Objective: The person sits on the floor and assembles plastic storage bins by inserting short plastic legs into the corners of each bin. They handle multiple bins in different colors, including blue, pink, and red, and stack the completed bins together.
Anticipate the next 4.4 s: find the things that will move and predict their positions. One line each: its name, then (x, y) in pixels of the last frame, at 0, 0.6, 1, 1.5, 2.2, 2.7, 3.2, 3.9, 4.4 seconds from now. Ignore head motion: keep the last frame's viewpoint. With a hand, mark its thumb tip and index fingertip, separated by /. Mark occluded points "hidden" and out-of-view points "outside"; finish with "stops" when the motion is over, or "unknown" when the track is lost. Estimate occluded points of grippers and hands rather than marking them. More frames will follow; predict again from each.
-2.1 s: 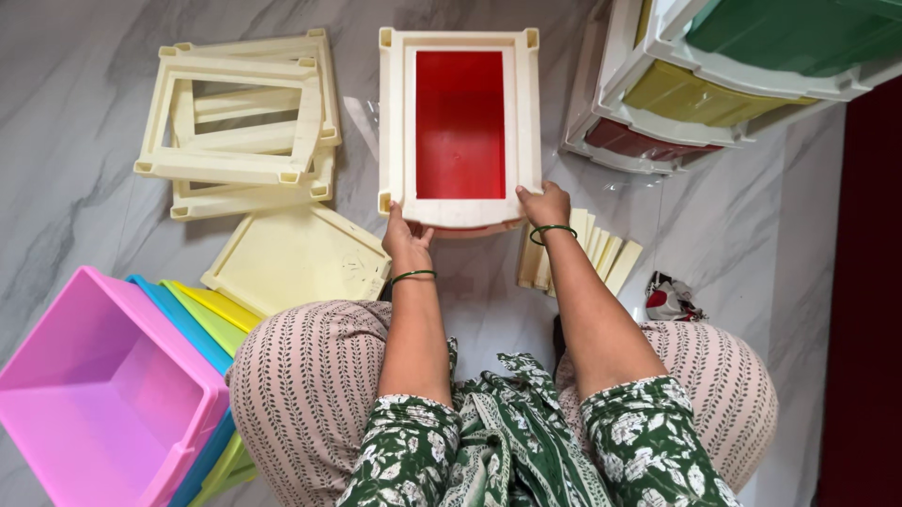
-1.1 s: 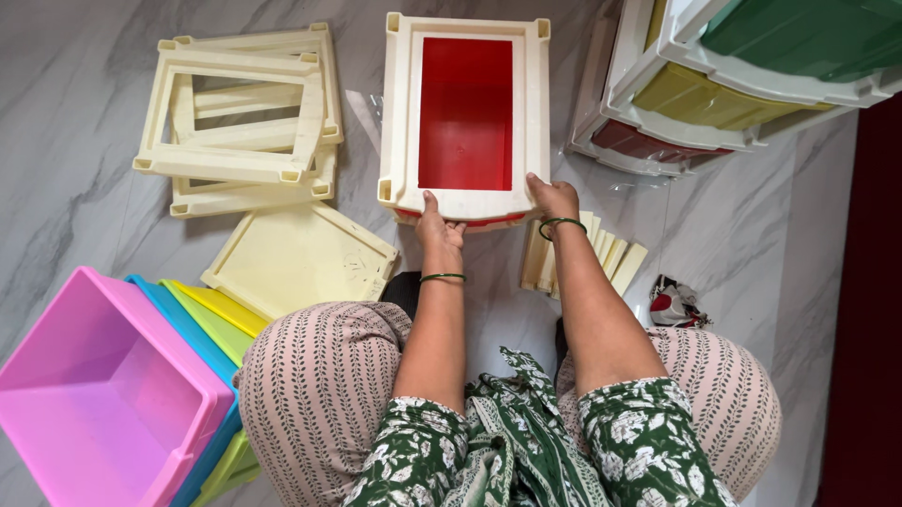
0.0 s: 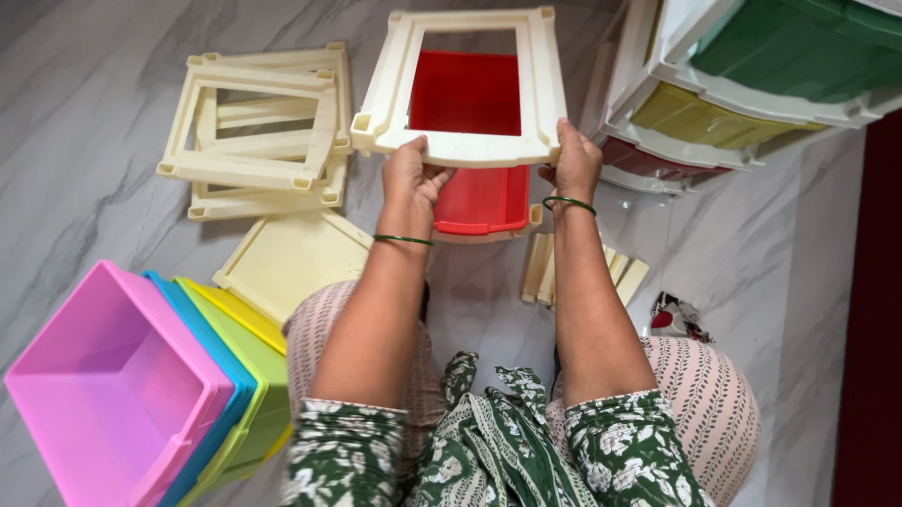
cream plastic rectangular frame: (462, 87) (312, 89) (261, 126) (271, 139) (258, 131) stops
red plastic bin: (469, 124) (469, 124) (469, 124) (469, 124) (469, 124) (462, 137) (464, 138) (437, 111) (233, 189)
cream plastic base frame with legs: (479, 234) (479, 234) (479, 234) (479, 234) (479, 234) (428, 129) (376, 217) stops
left hand: (420, 134)/(427, 133) (300, 207)/(302, 201) (285, 216)/(286, 214) (305, 209)/(309, 209) (360, 186)/(351, 177) (408, 202)/(399, 200) (408, 191)/(398, 198) (365, 160)/(374, 153) (135, 327)/(122, 295)
right hand: (565, 119)/(550, 128) (428, 129)/(429, 118) (326, 194)/(347, 162) (318, 214)/(327, 201) (372, 206)/(366, 190) (453, 242)/(459, 213) (455, 223)/(455, 209) (437, 203)/(434, 183) (256, 330)/(232, 299)

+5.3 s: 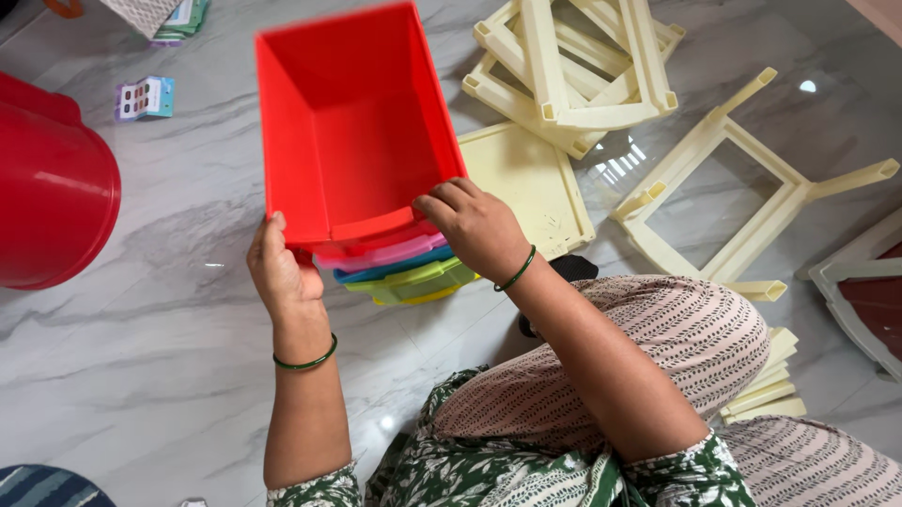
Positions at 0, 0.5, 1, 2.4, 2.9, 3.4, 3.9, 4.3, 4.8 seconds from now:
red plastic bin: (359, 134) (374, 156) (366, 141) stops
cream plastic base frame with legs: (722, 200) (722, 200) (722, 200) (673, 226) (666, 227) (647, 226) stops
short cream plastic leg: (638, 203) (638, 203) (638, 203) (605, 220) (626, 228) (736, 286) (696, 401) (684, 401) (721, 370)
left hand: (274, 215)/(282, 199) (334, 206)/(294, 176) (622, 208)/(629, 183) (598, 229)/(609, 215) (608, 230)/(626, 215) (709, 315)/(717, 298) (676, 424)/(669, 411) (676, 425)/(668, 408) (663, 339)/(663, 331)
right hand: (442, 218)/(421, 203) (476, 227)/(456, 194) (708, 220)/(708, 196) (594, 289)/(607, 261) (593, 280)/(612, 254) (697, 313)/(708, 297) (674, 421)/(677, 419) (651, 428)/(659, 421) (687, 366)/(708, 354)

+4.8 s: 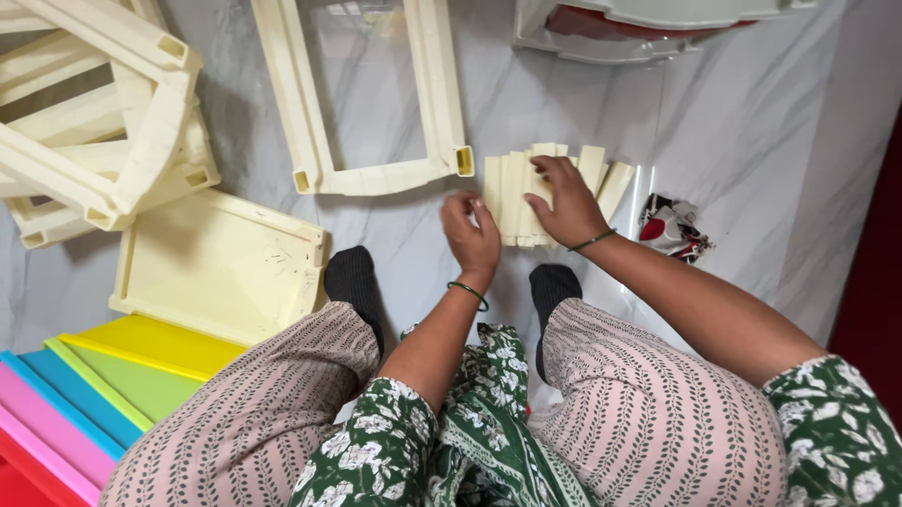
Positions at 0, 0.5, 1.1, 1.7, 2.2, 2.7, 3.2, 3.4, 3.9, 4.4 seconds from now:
cream plastic base frame with legs: (366, 77) (374, 75) (372, 82) (370, 77) (365, 77) (360, 104) (364, 69) (326, 73) (291, 77) (343, 89)
short cream plastic leg: (462, 161) (464, 152) (463, 178) (588, 152) (589, 182) (535, 216) stops
left hand: (483, 202)/(475, 194) (468, 173)/(466, 138) (463, 170)/(463, 138) (483, 177)/(457, 131) (464, 172)/(411, 123) (367, 223)/(362, 178) (309, 147)/(294, 126) (353, 176)/(331, 174) (376, 146)/(361, 115) (446, 170)/(432, 117)
right hand: (528, 199)/(535, 160) (465, 174)/(466, 141) (486, 183)/(472, 154) (577, 157)/(608, 129) (577, 179)/(618, 139) (475, 126)/(478, 48) (416, 203)/(407, 172) (354, 230)/(338, 195) (427, 105)/(390, 52) (455, 168)/(456, 126)

